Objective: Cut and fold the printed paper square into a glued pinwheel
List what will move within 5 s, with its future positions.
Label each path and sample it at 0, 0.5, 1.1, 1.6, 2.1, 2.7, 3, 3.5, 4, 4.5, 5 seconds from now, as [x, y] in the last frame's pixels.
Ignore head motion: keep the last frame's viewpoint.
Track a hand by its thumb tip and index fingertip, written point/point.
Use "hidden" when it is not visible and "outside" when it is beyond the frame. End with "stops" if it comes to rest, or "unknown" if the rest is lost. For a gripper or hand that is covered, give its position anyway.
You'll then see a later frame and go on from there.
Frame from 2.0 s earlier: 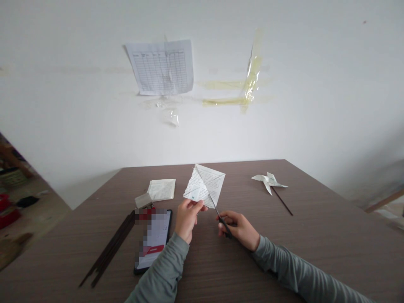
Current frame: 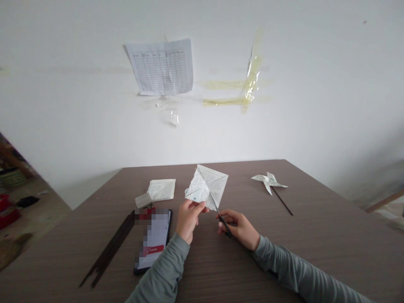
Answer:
printed paper square: [207, 186] [208, 186] [208, 186] [208, 187] [209, 187] [209, 187] [209, 187] [209, 187] [206, 186] [209, 201] [211, 207]
black-handled scissors: [220, 215] [219, 215] [219, 215] [220, 214] [220, 214] [220, 214] [220, 214] [220, 214] [221, 216] [225, 208] [226, 206]
left hand: [209, 201]/[202, 204] [208, 202]/[202, 204] [209, 201]/[202, 204] [210, 202]/[203, 204] [210, 202]/[204, 204] [211, 202]/[203, 205] [211, 202]/[204, 206] [209, 203]/[204, 205] [208, 200]/[201, 204] [206, 211]/[205, 208] [202, 218]/[197, 199]
right hand: [211, 225]/[215, 220] [211, 226]/[215, 221] [211, 226]/[215, 221] [212, 224]/[215, 219] [211, 224]/[216, 220] [212, 223]/[215, 218] [212, 224]/[216, 219] [212, 224]/[216, 219] [216, 226]/[216, 221] [224, 217]/[221, 210] [227, 217]/[223, 209]

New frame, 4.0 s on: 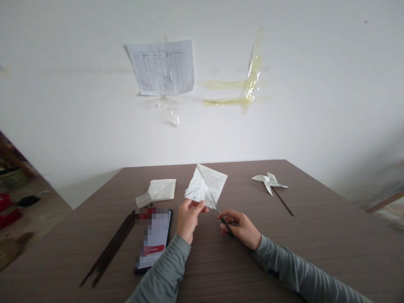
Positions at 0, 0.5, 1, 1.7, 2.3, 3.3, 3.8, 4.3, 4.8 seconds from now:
printed paper square: [206, 186] [210, 201] [211, 207] [217, 209] stops
black-handled scissors: [221, 216] [226, 208] [227, 207] [225, 209] [224, 212] [216, 210] [211, 208] [192, 208] [183, 202]
left hand: [208, 200]/[201, 204] [206, 211]/[205, 208] [202, 218]/[197, 199] [209, 221]/[211, 211] [209, 221]/[212, 213] [212, 222]/[216, 220] [207, 217]/[213, 220] [183, 216]/[190, 222] [175, 207]/[180, 211]
right hand: [216, 226]/[217, 221] [225, 217]/[222, 210] [228, 217]/[223, 209] [226, 215]/[223, 212] [235, 214]/[229, 214] [225, 213]/[222, 216] [226, 217]/[219, 207] [228, 217]/[222, 210] [231, 219]/[224, 211]

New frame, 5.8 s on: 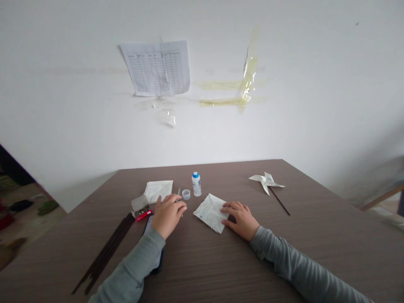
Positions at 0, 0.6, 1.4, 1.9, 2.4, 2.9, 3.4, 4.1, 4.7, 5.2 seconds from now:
glue bottle with blue tip: [196, 184] [196, 184] [196, 184] [196, 184] [195, 183] [213, 184] [229, 192] [232, 191] [226, 193] [221, 197]
left hand: [181, 206]/[186, 209] [202, 225]/[207, 213] [192, 226]/[193, 212] [191, 226]/[192, 212] [191, 225]/[191, 212] [190, 224]/[193, 212] [193, 225]/[196, 211] [201, 228]/[201, 214] [202, 227]/[203, 212] [203, 228]/[205, 212]
right hand: [224, 221]/[217, 214] [221, 221]/[209, 213] [216, 202]/[208, 197] [207, 189]/[190, 185] [205, 193]/[188, 187] [218, 191]/[206, 188] [232, 194]/[222, 193] [223, 195]/[224, 190] [216, 196]/[219, 198] [211, 203]/[217, 201]

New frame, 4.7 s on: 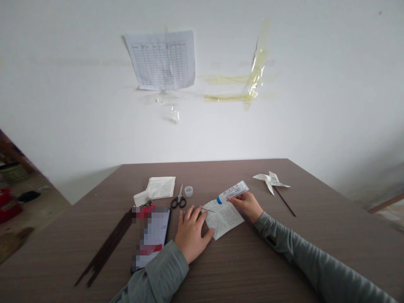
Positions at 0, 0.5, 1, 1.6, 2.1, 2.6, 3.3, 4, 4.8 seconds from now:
glue bottle with blue tip: [232, 193] [227, 197] [224, 200] [223, 200] [224, 199] [223, 200] [237, 188] stops
right hand: [223, 197]/[226, 199] [218, 203]/[223, 201] [217, 207]/[222, 204] [218, 207]/[222, 205] [219, 207]/[223, 205] [219, 207]/[222, 204] [228, 193]/[231, 191] unknown

